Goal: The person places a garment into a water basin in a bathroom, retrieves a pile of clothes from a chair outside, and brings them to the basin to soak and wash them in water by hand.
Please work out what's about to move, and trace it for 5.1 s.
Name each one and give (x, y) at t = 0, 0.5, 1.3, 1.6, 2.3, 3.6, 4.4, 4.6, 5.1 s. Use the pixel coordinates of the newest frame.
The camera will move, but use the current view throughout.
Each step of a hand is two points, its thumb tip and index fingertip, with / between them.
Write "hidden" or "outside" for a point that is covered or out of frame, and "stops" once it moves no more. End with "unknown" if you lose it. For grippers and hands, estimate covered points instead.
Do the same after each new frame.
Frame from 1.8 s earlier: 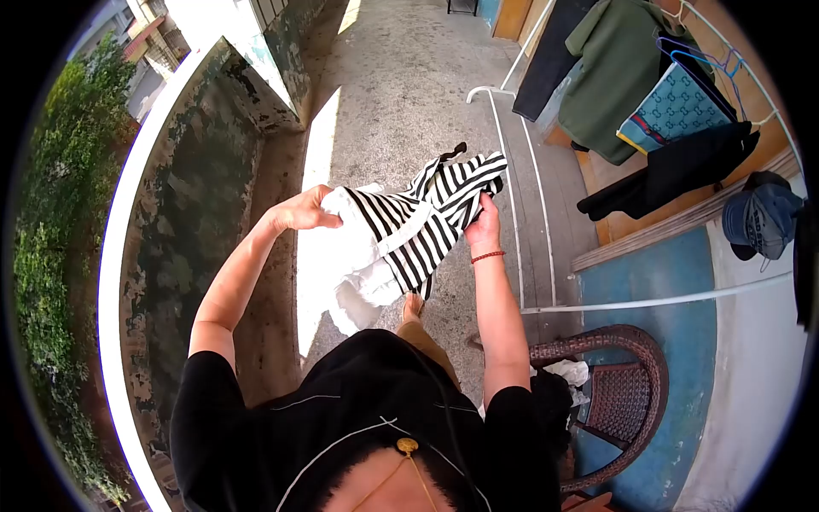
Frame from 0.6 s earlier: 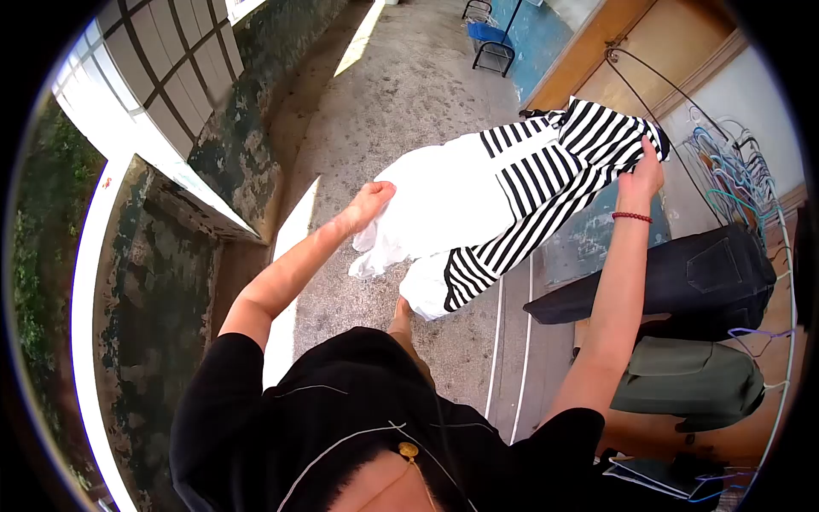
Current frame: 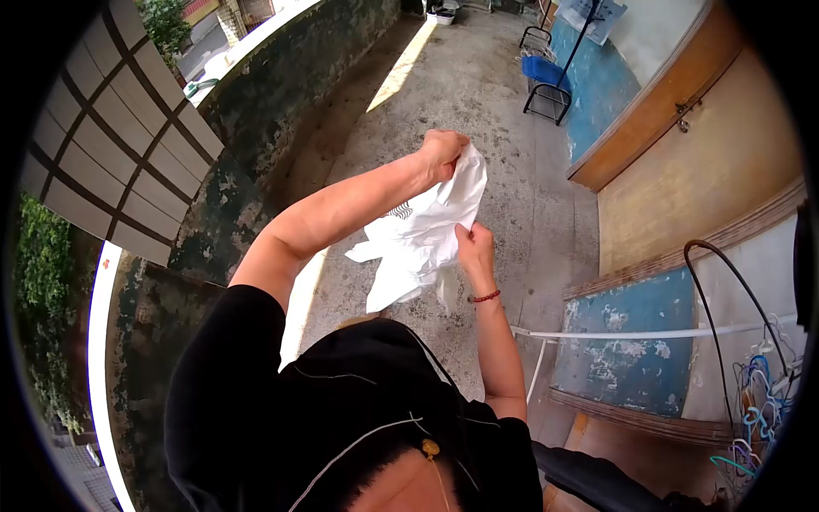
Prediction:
black-and-white striped shirt: (422, 233) (455, 84) (502, 29) (505, 12) outside outside outside outside outside
left hand: (468, 139)/(469, 138) (450, 82)/(450, 66) (519, 22)/(525, 23) (493, 6)/(499, 6) outside outside outside outside outside
right hand: (456, 228)/(461, 230) (474, 40)/(469, 47) (517, 37)/(512, 37) (516, 17)/(512, 17) outside outside outside outside outside

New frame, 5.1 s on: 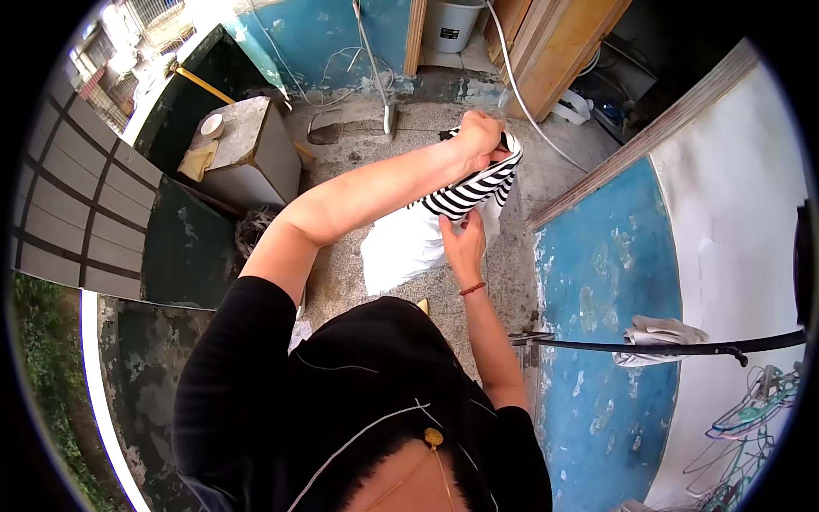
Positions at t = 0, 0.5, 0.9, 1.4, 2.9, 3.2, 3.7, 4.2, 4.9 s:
black-and-white striped shirt: (442, 215) (484, 128) (508, 79) (501, 63) outside outside outside outside outside
left hand: (504, 121)/(500, 122) (490, 91)/(481, 107) (496, 38)/(500, 50) (525, 39)/(520, 45) outside outside outside outside outside
right hand: (447, 217)/(465, 208) (524, 101)/(514, 97) (570, 82)/(574, 86) (491, 81)/(498, 74) outside/(504, 2) (472, 1)/(470, 4) outside outside outside

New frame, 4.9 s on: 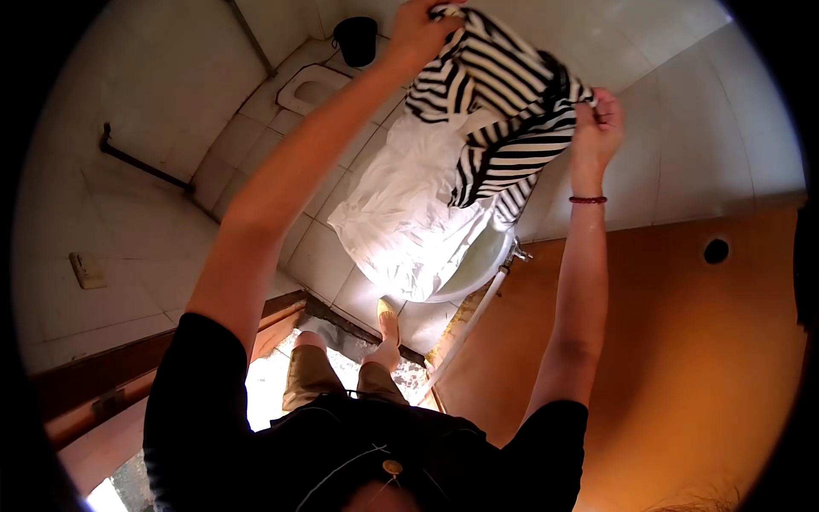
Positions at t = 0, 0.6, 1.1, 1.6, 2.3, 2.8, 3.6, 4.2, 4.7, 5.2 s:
black-and-white striped shirt: (454, 154) (429, 204) (429, 199) (426, 208) (468, 138) (433, 223) (417, 218) (421, 237) (455, 176) (414, 213)
left hand: (456, 14)/outside (390, 236)/(401, 222) (404, 234)/(412, 223) (386, 237)/(391, 223) (439, 18)/(421, 17) (397, 194)/(415, 155) (392, 238)/(396, 226) (408, 195)/(414, 192) (404, 120)/(415, 105) (375, 232)/(397, 208)
right hand: (587, 96)/(596, 84) (432, 255)/(435, 240) (425, 239)/(431, 230) (453, 222)/(450, 230) (597, 56)/(588, 58) (477, 230)/(479, 226) (421, 238)/(429, 231) (466, 221)/(473, 220) (515, 162)/(521, 160) (415, 247)/(422, 225)

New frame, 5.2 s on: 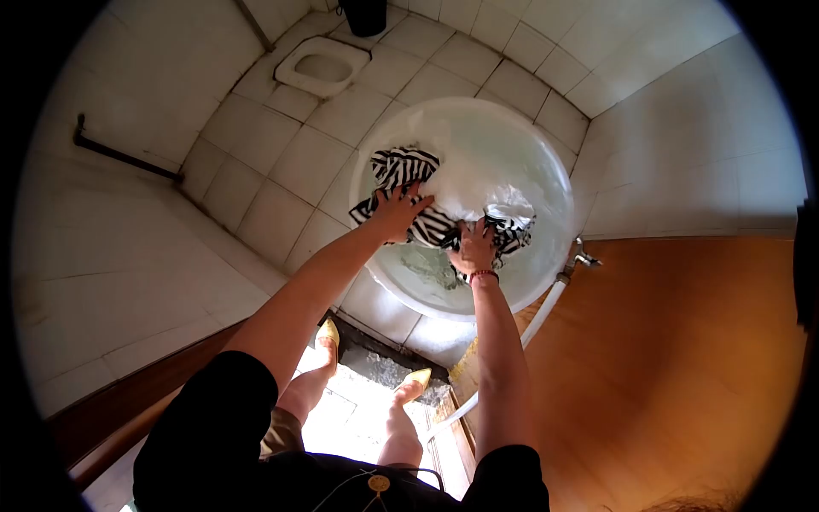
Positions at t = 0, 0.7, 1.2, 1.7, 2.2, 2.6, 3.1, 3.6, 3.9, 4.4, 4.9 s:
black-and-white striped shirt: (445, 205) (442, 228) (372, 220) (387, 221) (387, 221) hidden hidden hidden hidden hidden hidden
left hand: (400, 229)/(430, 198) (418, 174)/(438, 172) (269, 203)/(261, 185) (262, 433)/(264, 428) outside outside outside outside outside outside outside
right hand: (452, 249)/(461, 222) (501, 240)/(502, 234) (281, 256)/(310, 231) (433, 375)/(437, 372) (413, 387)/(415, 385) (249, 417)/(253, 416) (159, 469)/(158, 465) (174, 504)/(169, 496) outside outside outside

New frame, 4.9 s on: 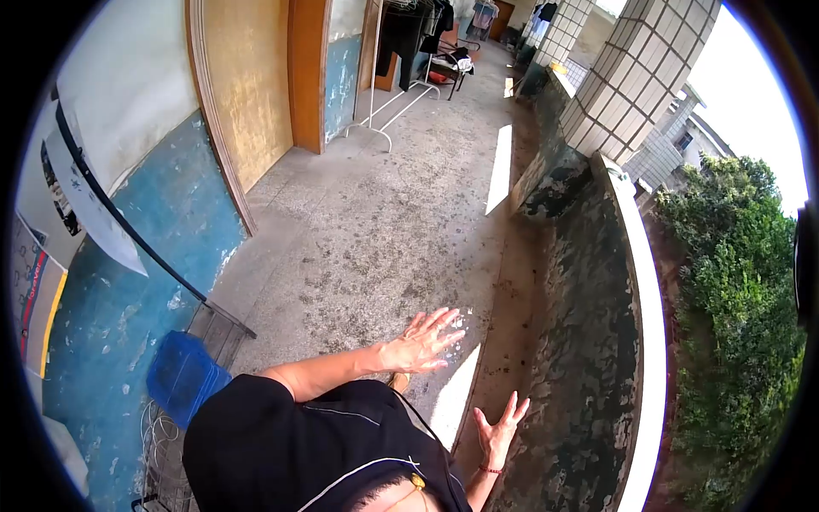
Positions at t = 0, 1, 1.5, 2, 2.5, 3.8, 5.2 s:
grey star-print garment: hidden hidden hidden hidden hidden (470, 35) (457, 54)
left hand: (443, 368)/(464, 338) (494, 101)/(497, 92) (492, 64)/(490, 54) (503, 57)/(503, 51) (495, 47)/(493, 43) (466, 40)/(463, 38) (459, 36)/(458, 36)
right hand: (475, 412)/(519, 393) (521, 127)/(532, 122) (511, 71)/(516, 65) (511, 64)/(517, 60) (498, 50)/(500, 46) (468, 37)/(467, 37) (461, 57)/(462, 58)

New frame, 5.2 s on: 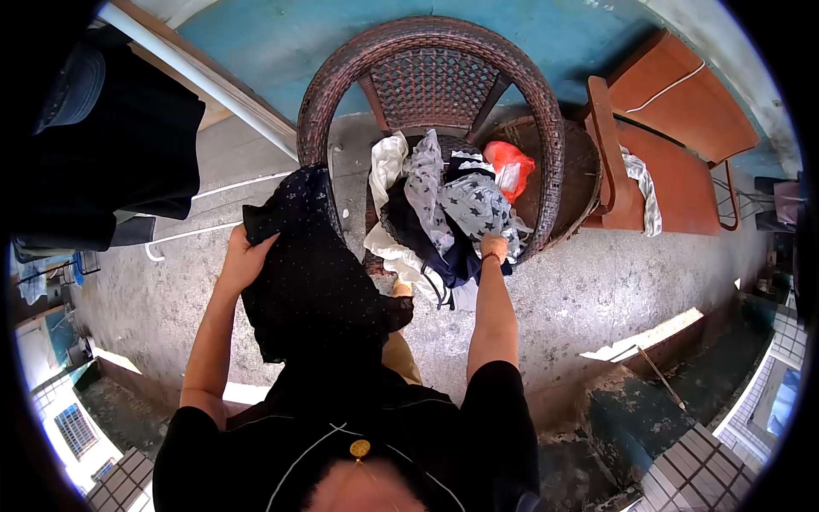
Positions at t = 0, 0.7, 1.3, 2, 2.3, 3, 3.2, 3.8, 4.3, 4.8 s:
black speckled garment: (314, 284) (326, 296) (338, 302) (349, 297) (317, 258) (340, 301) (320, 303) (305, 308) stops
grey star-print garment: (479, 211) (337, 198) (337, 221) (360, 220) hidden hidden hidden hidden hidden hidden
light grey floral garment: (426, 186) (426, 186) (406, 216) (407, 227) (375, 186) (362, 162) (359, 155) (335, 133) (332, 124) (217, 190)
navy garment with white embroidery: (467, 166) (467, 166) (467, 166) (472, 208) (485, 166) (356, 203) (304, 204) (276, 209) (277, 208) (266, 188)
plain black garment: (401, 218) (401, 218) (401, 218) (401, 218) (401, 218) (401, 218) (401, 218) (438, 157) (422, 178) (335, 172)
left hand: (279, 229)/(280, 221) (309, 261)/(314, 216) (349, 278)/(355, 234) (344, 262)/(345, 233) (289, 207)/(284, 198) (297, 229)/(303, 229) (217, 240)/(224, 228) (228, 234)/(224, 220) (228, 239)/(227, 224) (251, 227)/(264, 219)
right hand: (486, 235)/(499, 241) (341, 267)/(327, 254) (379, 246)/(376, 242) (476, 218)/(492, 211) (504, 164)/(508, 155) (344, 265)/(342, 242) (445, 220)/(453, 213) (449, 161)/(444, 153) (452, 137)/(457, 144) (261, 276)/(268, 264)

